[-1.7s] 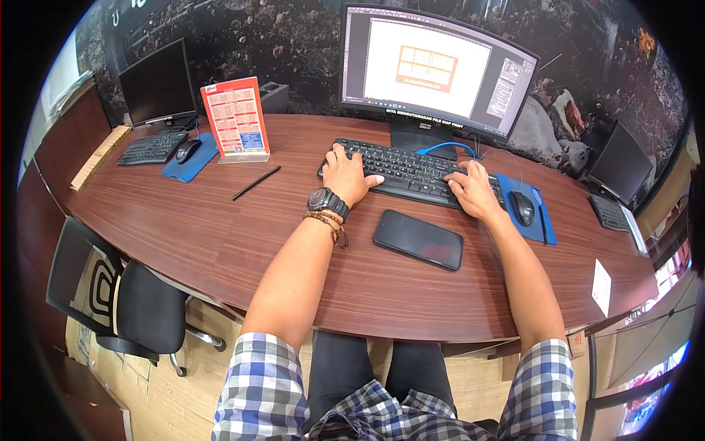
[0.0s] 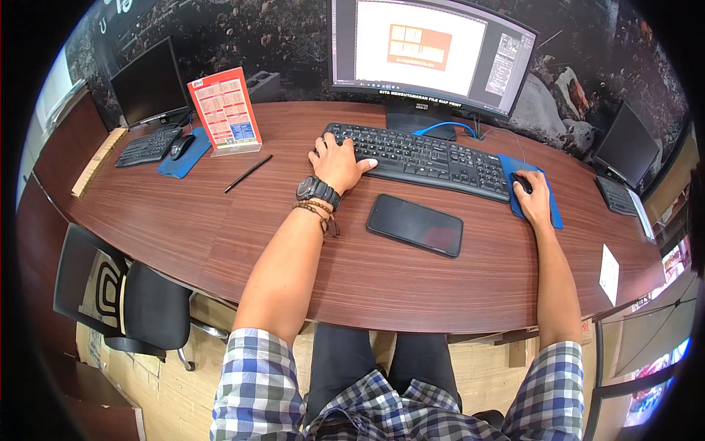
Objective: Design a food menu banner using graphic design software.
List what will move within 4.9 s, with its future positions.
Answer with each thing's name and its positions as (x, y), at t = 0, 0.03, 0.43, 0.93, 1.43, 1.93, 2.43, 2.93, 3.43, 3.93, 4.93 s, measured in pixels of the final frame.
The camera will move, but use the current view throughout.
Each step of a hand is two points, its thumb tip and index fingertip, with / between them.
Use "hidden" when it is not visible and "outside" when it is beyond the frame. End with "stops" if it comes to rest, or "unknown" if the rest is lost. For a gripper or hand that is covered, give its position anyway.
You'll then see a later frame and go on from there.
right hand: (518, 184)/(520, 174) (517, 184)/(520, 174) (516, 185)/(520, 173) (472, 165)/(470, 157) (458, 164)/(454, 158) (451, 167)/(447, 164) (518, 180)/(521, 171) unknown

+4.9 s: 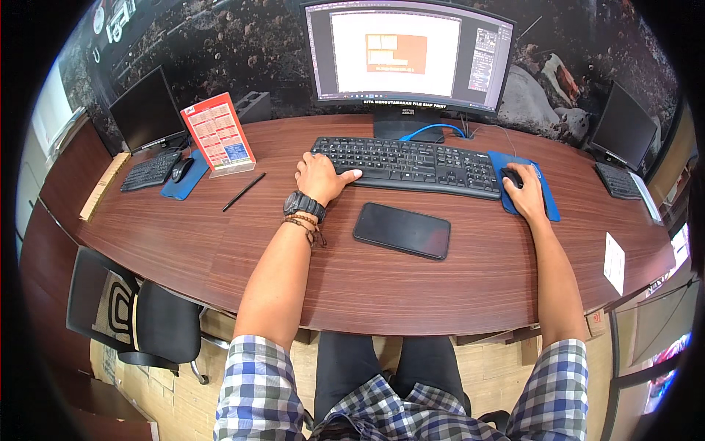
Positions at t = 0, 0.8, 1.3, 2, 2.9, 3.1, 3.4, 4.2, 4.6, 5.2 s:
left hand: (357, 176)/(321, 166) (377, 172)/(347, 152) (363, 173)/(330, 147) unknown

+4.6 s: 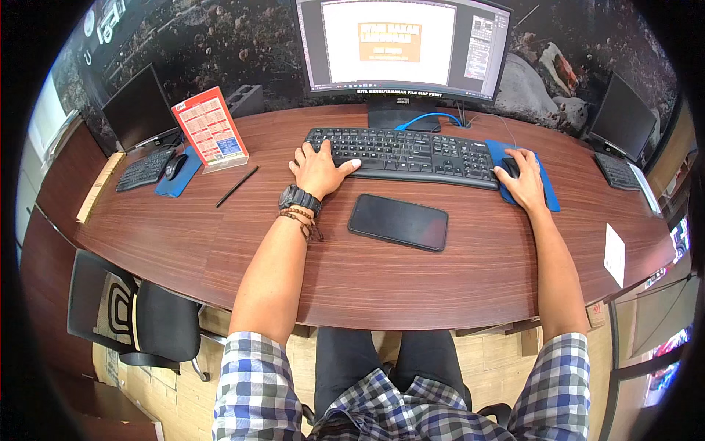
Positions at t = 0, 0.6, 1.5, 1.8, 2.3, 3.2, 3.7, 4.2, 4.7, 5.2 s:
left hand: (359, 165)/(324, 142) (357, 156)/(332, 150) (357, 163)/(333, 146) (359, 161)/(335, 148) (360, 160)/(345, 151) (354, 165)/(312, 156) (354, 163)/(314, 151) stops

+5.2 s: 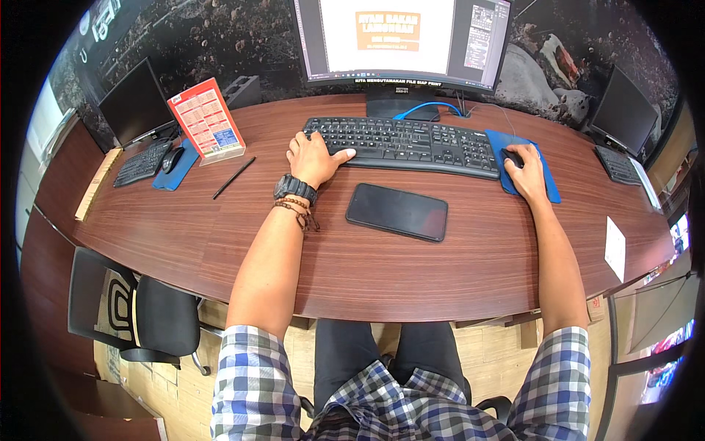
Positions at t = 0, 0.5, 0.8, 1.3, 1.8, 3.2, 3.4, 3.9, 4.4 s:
left hand: (352, 154)/(315, 140) (352, 154)/(314, 140) (352, 154)/(315, 141) (368, 146)/(344, 135) (362, 149)/(344, 136) stops

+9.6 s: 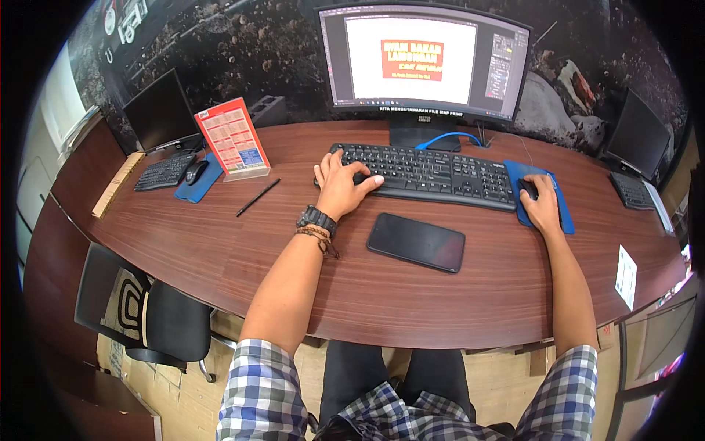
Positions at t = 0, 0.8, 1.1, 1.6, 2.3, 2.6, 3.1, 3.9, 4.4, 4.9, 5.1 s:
left hand: (379, 182)/(366, 174) (374, 182)/(332, 168) (374, 183)/(333, 170) (374, 182)/(332, 170) (374, 183)/(332, 171) (376, 181)/(336, 165) (393, 177)/(368, 160) (369, 183)/(331, 169) unknown

